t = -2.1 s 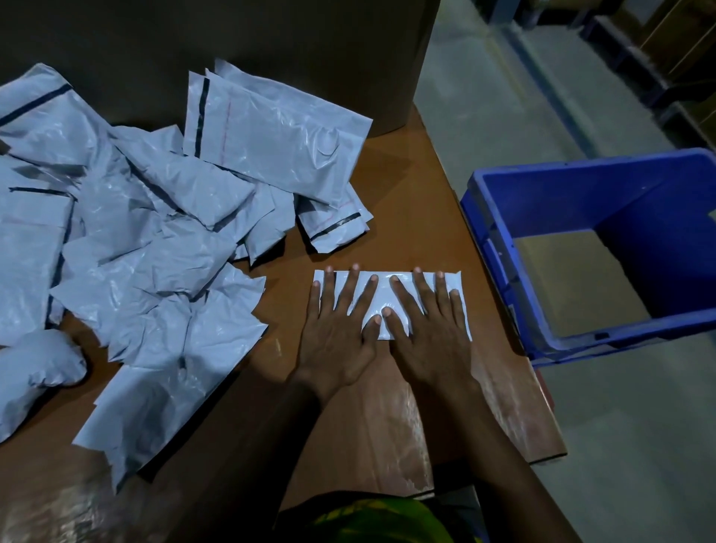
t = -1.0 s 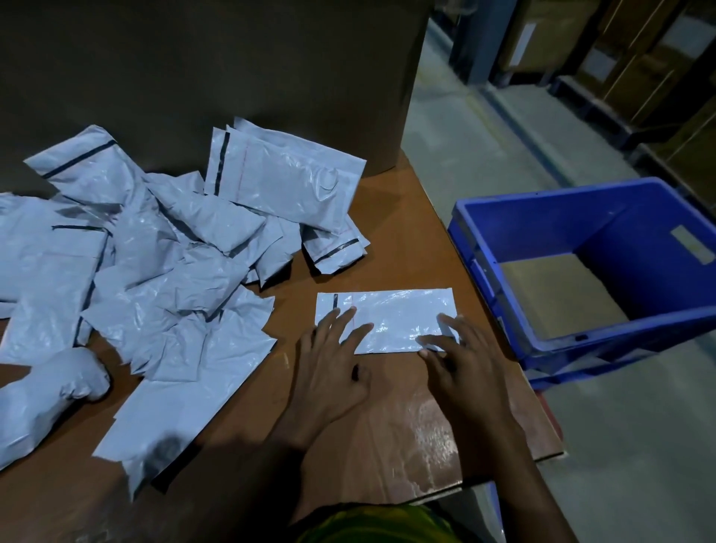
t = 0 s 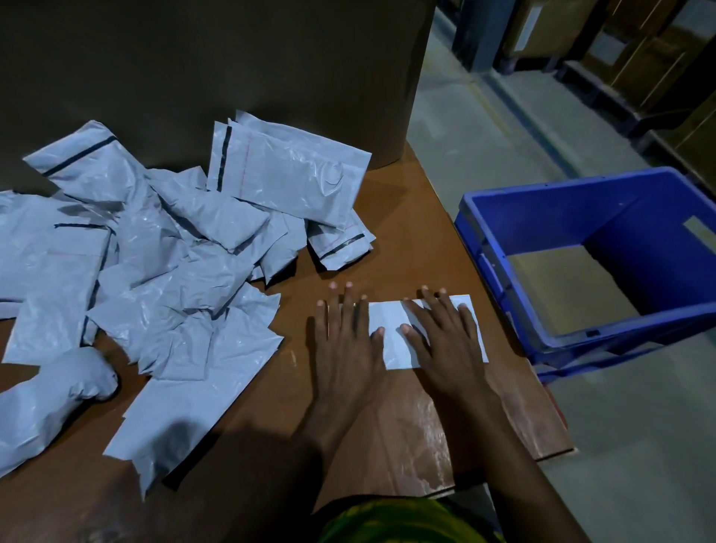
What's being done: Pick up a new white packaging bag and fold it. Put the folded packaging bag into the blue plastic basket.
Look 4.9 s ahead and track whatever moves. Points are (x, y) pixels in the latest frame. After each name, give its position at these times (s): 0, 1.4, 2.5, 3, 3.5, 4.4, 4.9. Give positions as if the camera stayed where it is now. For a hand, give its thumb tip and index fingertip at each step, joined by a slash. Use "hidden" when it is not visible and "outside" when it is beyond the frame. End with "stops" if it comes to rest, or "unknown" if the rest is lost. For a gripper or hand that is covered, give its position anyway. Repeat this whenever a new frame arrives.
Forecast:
white packaging bag with black strip: (405, 333) (406, 333) (429, 326) (558, 222) (570, 267) (510, 295) (511, 299)
left hand: (381, 327)/(364, 297) (393, 361)/(391, 341) (371, 333)/(377, 327) (475, 195)/(488, 184) (522, 234)/(536, 240) (486, 266)/(491, 263) (507, 255)/(507, 257)
right hand: (407, 325)/(409, 300) (427, 356)/(428, 338) (463, 344)/(463, 325) (628, 246)/(621, 230) (600, 309)/(596, 301) (509, 306)/(510, 308) (539, 278)/(538, 276)

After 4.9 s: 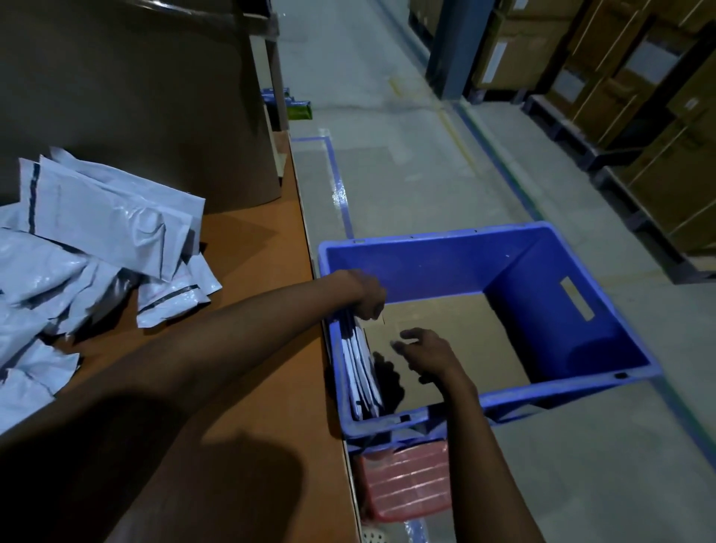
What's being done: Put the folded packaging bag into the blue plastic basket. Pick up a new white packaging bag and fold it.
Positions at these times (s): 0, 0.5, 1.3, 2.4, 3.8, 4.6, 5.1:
white packaging bag with black strip: (103, 218) (103, 218) (103, 218) (164, 395) (191, 413) (188, 411) (171, 417)
left hand: (368, 311)/(375, 311) (247, 271)/(255, 258) (73, 252)/(74, 229) (94, 425)/(105, 415) (177, 429)/(162, 383) (169, 428)/(160, 378) (171, 434)/(187, 406)
right hand: (392, 340)/(402, 335) (323, 296)/(321, 280) (128, 277)/(121, 243) (256, 419)/(238, 408) (187, 430)/(224, 374) (188, 421)/(219, 371) (218, 420)/(224, 405)

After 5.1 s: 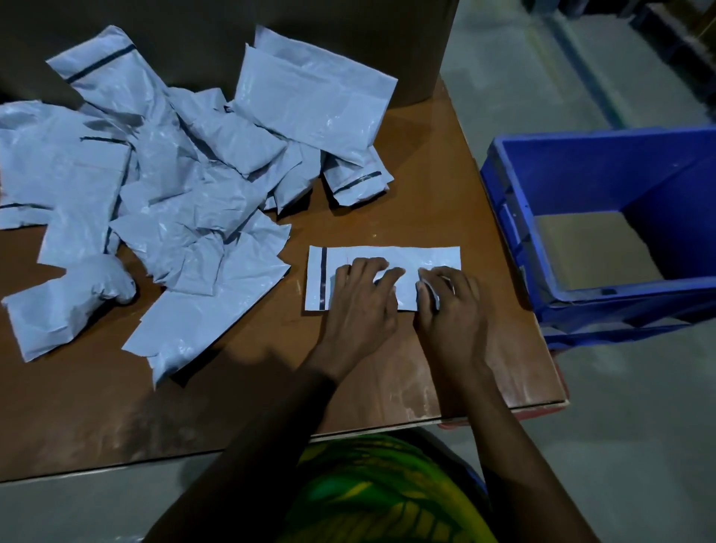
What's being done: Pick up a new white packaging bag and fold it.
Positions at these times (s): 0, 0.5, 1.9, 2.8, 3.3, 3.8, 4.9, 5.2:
white packaging bag with black strip: (383, 279) (385, 279) (383, 280) (404, 250) stops
left hand: (389, 290)/(395, 271) (392, 295)/(396, 275) (369, 289)/(355, 226) (385, 283)/(380, 273) (398, 264)/(390, 227) (401, 261)/(393, 229) unknown
right hand: (428, 282)/(428, 272) (429, 288)/(430, 272) (418, 281)/(414, 231) (440, 280)/(447, 271) (416, 255)/(427, 224) (421, 251)/(428, 226) unknown

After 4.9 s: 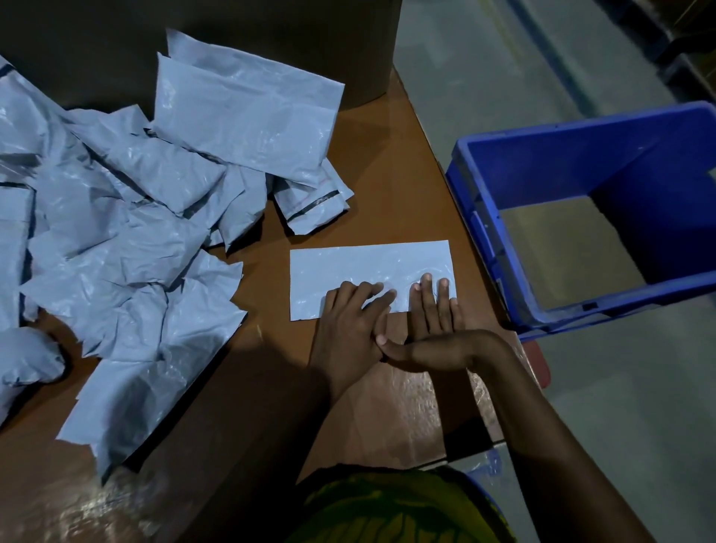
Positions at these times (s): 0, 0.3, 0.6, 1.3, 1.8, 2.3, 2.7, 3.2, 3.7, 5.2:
white packaging bag with black strip: (371, 279) (371, 280) (367, 279) (367, 284) (367, 284) (367, 287) (363, 285) (363, 285) (361, 284) (357, 289)

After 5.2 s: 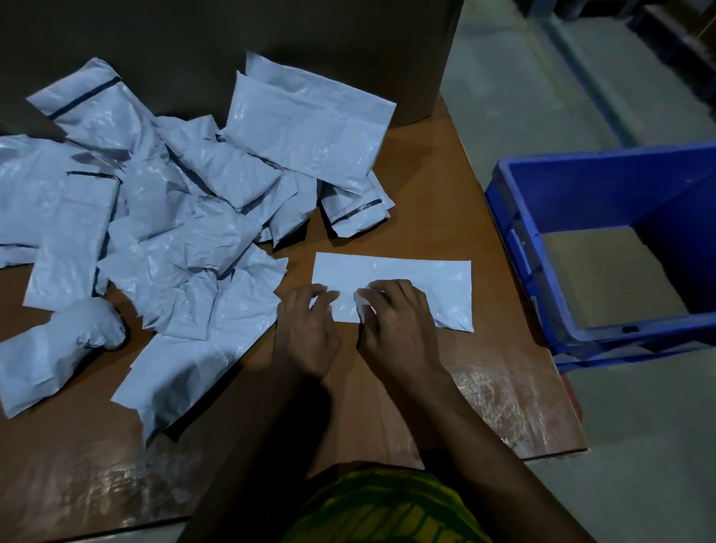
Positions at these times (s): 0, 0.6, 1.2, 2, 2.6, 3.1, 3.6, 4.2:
white packaging bag with black strip: (392, 291) (396, 289) (394, 287) (395, 288) (400, 291) (417, 285) (409, 304) (406, 304)
left hand: (323, 306)/(330, 292) (343, 290)/(342, 258) (398, 290)/(394, 253) (364, 286)/(362, 257) (377, 317)/(372, 291) (368, 269)/(361, 239) (394, 288)/(382, 260) (407, 309)/(388, 268)
right hand: (368, 309)/(368, 293) (360, 294)/(364, 261) (415, 288)/(425, 258) (412, 287)/(425, 256) (442, 324)/(446, 306) (495, 258)/(491, 250) (438, 287)/(442, 267) (421, 304)/(435, 268)

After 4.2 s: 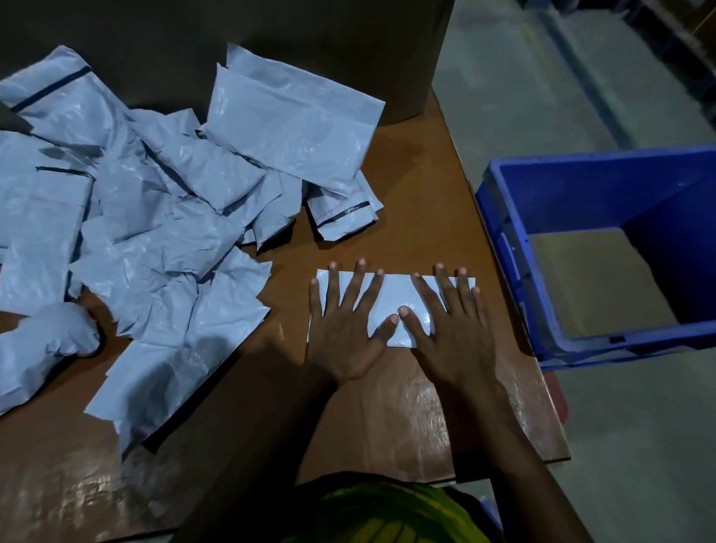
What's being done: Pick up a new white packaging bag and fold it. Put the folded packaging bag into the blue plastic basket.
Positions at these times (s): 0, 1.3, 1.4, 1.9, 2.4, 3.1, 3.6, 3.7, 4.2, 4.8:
white packaging bag with black strip: (393, 310) (395, 313) (402, 310) (420, 325) (583, 276) (555, 269) (527, 282) (523, 281) (517, 282) hidden
left hand: (394, 315)/(375, 272) (382, 352)/(378, 323) (374, 334)/(377, 321) (357, 287)/(367, 278) (528, 172)/(563, 162) (537, 209)/(543, 216) (518, 225)/(524, 232) (515, 226)/(520, 232) (512, 245)/(512, 249) (448, 208)/(463, 196)
right hand: (408, 311)/(423, 274) (443, 340)/(439, 331) (451, 336)/(447, 323) (492, 343)/(490, 326) (688, 344)/(697, 319) (611, 289)/(610, 284) (564, 290)/(561, 287) (557, 295)/(558, 288) (527, 291)/(534, 284) (536, 232)/(531, 222)

